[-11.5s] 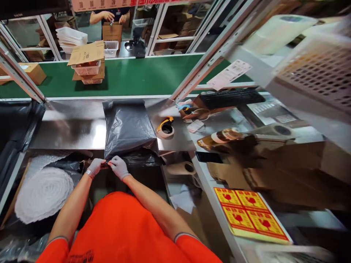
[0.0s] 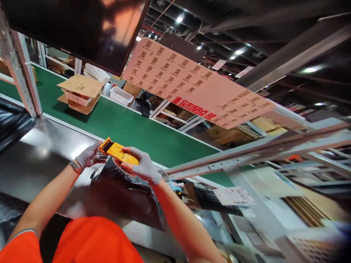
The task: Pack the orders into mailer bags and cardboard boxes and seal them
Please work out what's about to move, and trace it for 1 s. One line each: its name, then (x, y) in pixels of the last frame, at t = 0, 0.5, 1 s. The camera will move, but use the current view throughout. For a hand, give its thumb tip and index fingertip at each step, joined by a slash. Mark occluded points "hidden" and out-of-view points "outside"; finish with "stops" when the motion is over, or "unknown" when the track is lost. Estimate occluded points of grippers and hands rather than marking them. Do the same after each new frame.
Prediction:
yellow tape dispenser with roll: (122, 157) (121, 157) (143, 173)
left hand: (104, 142)/(107, 147) (92, 152)/(90, 158) (93, 165)/(90, 161)

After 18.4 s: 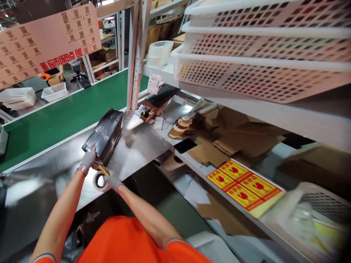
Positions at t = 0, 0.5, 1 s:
yellow tape dispenser with roll: (101, 178) (126, 142) (143, 116)

